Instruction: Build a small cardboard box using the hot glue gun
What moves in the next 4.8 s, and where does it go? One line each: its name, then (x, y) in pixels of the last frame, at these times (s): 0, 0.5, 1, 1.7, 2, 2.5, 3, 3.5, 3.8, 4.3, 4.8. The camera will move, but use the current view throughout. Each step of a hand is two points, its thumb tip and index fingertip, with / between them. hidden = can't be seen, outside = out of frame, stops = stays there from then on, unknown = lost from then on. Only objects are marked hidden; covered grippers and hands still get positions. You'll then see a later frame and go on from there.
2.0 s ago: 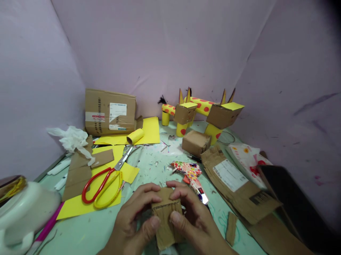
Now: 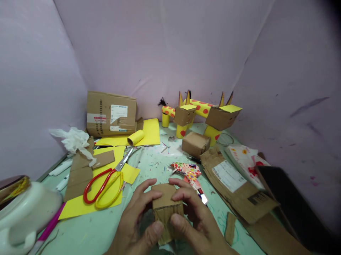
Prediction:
small open cardboard box: (168, 211) (167, 212) (167, 212) (167, 212) (167, 212) (169, 210) (163, 213) (151, 236) (151, 240) (172, 199) (167, 203)
left hand: (159, 223)/(160, 196) (159, 224)/(165, 205) (158, 224)/(165, 207) (157, 222)/(165, 207) (156, 231)/(162, 215) (155, 227)/(152, 182) (163, 234)/(153, 183) (135, 187)/(143, 173) (137, 188)/(145, 176) (134, 197)/(138, 166) (160, 213)/(160, 183)
right hand: (175, 217)/(172, 201) (172, 219)/(173, 206) (174, 217)/(173, 208) (173, 219)/(172, 207) (176, 237)/(181, 195) (169, 228)/(176, 188) (169, 226)/(161, 196) (171, 236)/(147, 214) (170, 235)/(147, 216) (170, 214)/(173, 181) (176, 211)/(178, 185)

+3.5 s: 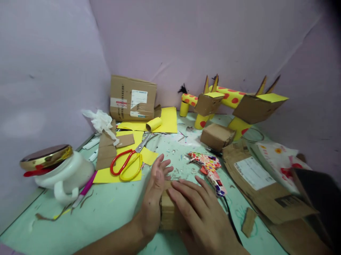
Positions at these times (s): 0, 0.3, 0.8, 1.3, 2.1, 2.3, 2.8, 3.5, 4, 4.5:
small open cardboard box: (170, 210) (171, 213) (191, 184) (188, 185) (174, 178) (179, 189) (190, 178) (188, 187) (186, 181) (193, 190)
left hand: (158, 166)/(162, 157) (159, 167)/(164, 160) (159, 174)/(160, 149) (181, 192)/(180, 167) (166, 166)/(178, 172) (170, 172)/(183, 184) (176, 178)/(171, 159) (183, 197)/(187, 168) (183, 194)/(170, 162) (172, 199)/(190, 178)
right hand: (188, 214)/(168, 191) (188, 213)/(168, 193) (188, 196)/(192, 168) (195, 194)/(200, 171) (220, 182)/(207, 151) (192, 222)/(198, 158) (188, 196)/(191, 164) (186, 202)/(186, 166) (184, 203)/(190, 165) (190, 217)/(198, 190)

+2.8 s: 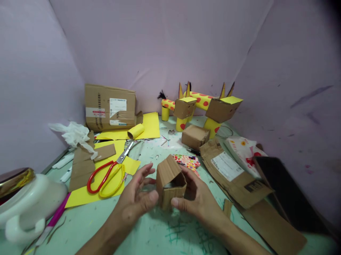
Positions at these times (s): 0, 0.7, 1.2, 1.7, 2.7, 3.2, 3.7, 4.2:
small open cardboard box: (170, 183) (169, 192) (168, 186) (173, 194) (164, 197) (164, 195) (163, 194) (163, 189)
left hand: (155, 185)/(153, 166) (165, 203)/(166, 173) (166, 200)/(153, 169) (155, 208)/(167, 183) (164, 200)/(166, 177) (165, 193)/(171, 183) (162, 189)/(167, 180) (151, 175)/(165, 177)
right hand: (168, 201)/(171, 168) (169, 207)/(166, 171) (166, 210)/(171, 168) (169, 224)/(178, 193) (168, 223)/(170, 229) (173, 216)/(170, 214) (171, 218)/(169, 211) (197, 189)/(187, 170)

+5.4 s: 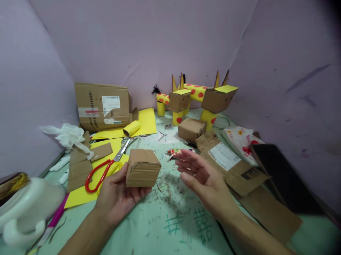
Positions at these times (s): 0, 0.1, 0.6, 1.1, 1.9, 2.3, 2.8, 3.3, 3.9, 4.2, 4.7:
small open cardboard box: (143, 169) (149, 175) (161, 183) (155, 177) (147, 177) (145, 174) (148, 173) (154, 175) stops
floral patterned hot glue gun: (178, 152) (178, 152) (178, 152) (187, 159) (189, 155) (203, 148) (180, 158) (178, 156) stops
left hand: (132, 164)/(142, 160) (138, 167)/(150, 165) (153, 177)/(159, 173) (153, 187)/(149, 159) (152, 188)/(147, 159) (149, 180)/(142, 158) (151, 182)/(142, 158) (156, 190)/(148, 162) (155, 193)/(148, 165) (155, 192)/(149, 166) (155, 184)/(145, 162)
right hand: (180, 174)/(181, 150) (173, 186)/(173, 155) (174, 181)/(171, 175) (190, 160)/(191, 159) (188, 162)/(190, 166) (188, 165)/(194, 163) (185, 167)/(187, 165) (160, 188)/(161, 192) (164, 185)/(168, 192) (164, 186)/(169, 191) (175, 164)/(182, 169)

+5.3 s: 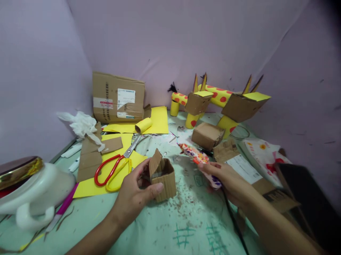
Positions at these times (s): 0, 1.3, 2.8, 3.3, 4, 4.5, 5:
floral patterned hot glue gun: (197, 157) hidden (204, 194) (208, 193) (213, 189) (216, 185) (215, 183)
left hand: (164, 182)/(154, 159) (169, 191)/(156, 159) (167, 192)/(154, 160) (166, 191)/(153, 160) (166, 188)/(153, 159) stops

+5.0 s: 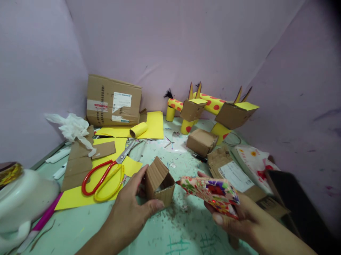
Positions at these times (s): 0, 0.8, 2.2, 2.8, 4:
small open cardboard box: (159, 183) (158, 188) (163, 201) (168, 202) (169, 195)
floral patterned hot glue gun: (210, 192) (192, 174) (196, 176) stops
left hand: (160, 197)/(146, 166) (157, 204)/(149, 169) (151, 188)/(151, 165) (160, 203)/(165, 178) (162, 212)/(167, 182)
right hand: (207, 208)/(197, 184) (190, 185)/(200, 196) (164, 237)/(166, 174) (162, 226)/(165, 175) (164, 220)/(167, 177)

